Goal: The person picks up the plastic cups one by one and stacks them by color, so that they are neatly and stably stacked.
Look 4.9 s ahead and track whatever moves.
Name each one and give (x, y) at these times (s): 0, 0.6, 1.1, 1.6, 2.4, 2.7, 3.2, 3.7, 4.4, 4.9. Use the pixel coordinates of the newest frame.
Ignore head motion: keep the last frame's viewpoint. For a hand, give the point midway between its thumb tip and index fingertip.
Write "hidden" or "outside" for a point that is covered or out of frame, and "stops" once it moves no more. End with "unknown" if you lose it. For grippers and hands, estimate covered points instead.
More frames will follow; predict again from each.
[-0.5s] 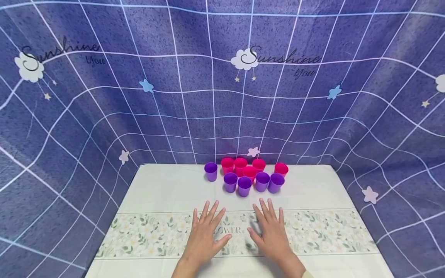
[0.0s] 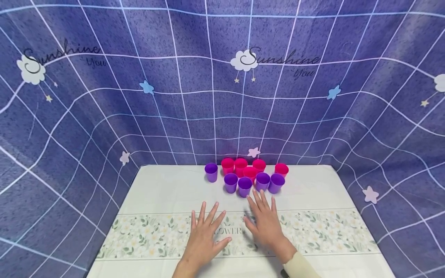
purple plastic cup: (245, 187) (245, 187) (245, 187) (242, 191) (237, 203) (231, 209) (227, 212) (229, 203) stops
left hand: (224, 225) (224, 226) (222, 227) (222, 224) (221, 220) (222, 214) (223, 208) (227, 203) (227, 198) (228, 196)
right hand: (241, 207) (237, 191) (234, 187) (236, 188) (232, 199) (226, 205) (221, 208) (228, 204) (245, 197) (266, 186)

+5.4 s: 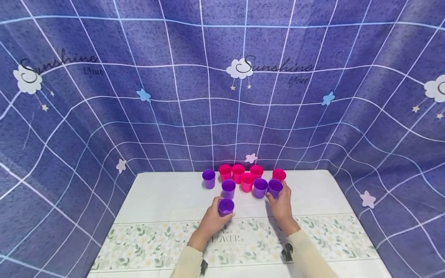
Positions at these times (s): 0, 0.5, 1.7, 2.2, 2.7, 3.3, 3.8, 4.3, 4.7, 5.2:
purple plastic cup: (275, 188) (277, 190) (249, 192) (230, 196) (227, 203) (226, 206) stops
right hand: (271, 187) (273, 188) (243, 193) (225, 198) (222, 204) (221, 209) (233, 205) (253, 194) (257, 189) (256, 188)

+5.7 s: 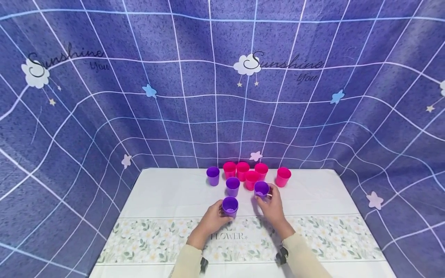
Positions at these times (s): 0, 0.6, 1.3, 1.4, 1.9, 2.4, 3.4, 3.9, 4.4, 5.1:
purple plastic cup: (230, 213) (230, 214) (229, 213) (229, 213) (229, 213) (229, 214) (225, 217) (222, 217) (218, 216) (218, 216)
purple plastic cup: (230, 205) (230, 206) (227, 206) (227, 207) (227, 209) (229, 211) (225, 212) (222, 212) (217, 212) (217, 211)
purple plastic cup: (261, 191) (252, 191) (237, 194) (235, 196) (232, 202) (230, 205) (225, 207) (222, 207) (217, 206) (217, 205)
left hand: (227, 209) (227, 210) (227, 210) (227, 210) (227, 209) (225, 209) (221, 211) (218, 211) (214, 211) (213, 210)
right hand: (257, 191) (246, 190) (232, 195) (231, 196) (227, 202) (226, 205) (235, 195) (232, 189) (228, 186) (227, 182)

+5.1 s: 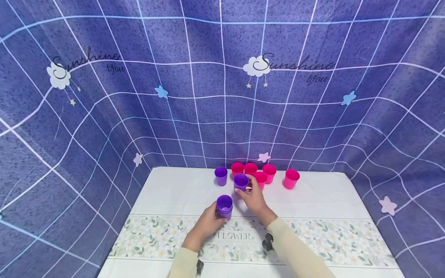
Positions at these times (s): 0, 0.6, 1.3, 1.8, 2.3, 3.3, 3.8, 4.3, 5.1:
purple plastic cup: (241, 183) (233, 183) (228, 190) (225, 198) stops
right hand: (235, 182) (227, 184) (222, 190) (220, 199) (220, 200) (229, 195) (227, 184) (223, 179) (216, 173)

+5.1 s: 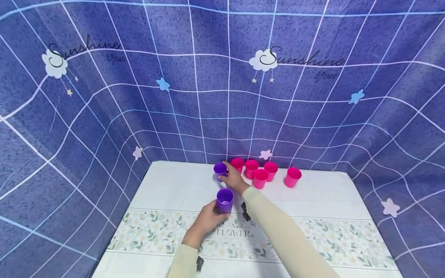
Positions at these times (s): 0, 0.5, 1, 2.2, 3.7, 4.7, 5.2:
purple plastic cup: (225, 208) (225, 207) (228, 204) (231, 199) (230, 201) (224, 200) (221, 201)
purple plastic cup: (225, 205) (226, 204) (228, 201) (230, 195) (230, 198) (224, 198) (220, 199)
purple plastic cup: (220, 171) (219, 176) (230, 175) (234, 182) (231, 190) (224, 189) (221, 191)
left hand: (222, 207) (223, 205) (225, 203) (229, 194) (228, 195) (222, 194) (220, 195)
right hand: (217, 169) (215, 175) (224, 173) (229, 180) (255, 189) (293, 177) (289, 175)

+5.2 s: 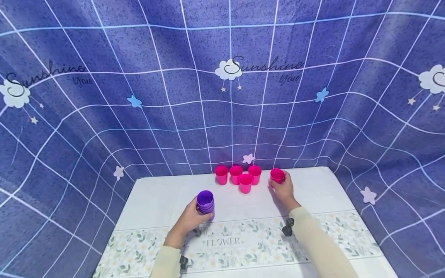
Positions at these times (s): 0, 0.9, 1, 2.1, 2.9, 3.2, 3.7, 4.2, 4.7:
pink plastic cup: (277, 178) (262, 194) (260, 195) (239, 206) (232, 208) stops
left hand: (205, 204) (198, 209) (198, 213) (228, 215) (230, 209) stops
right hand: (272, 176) (256, 192) (254, 193) (232, 204) (237, 202) (246, 193) (245, 185) (239, 184) (240, 185)

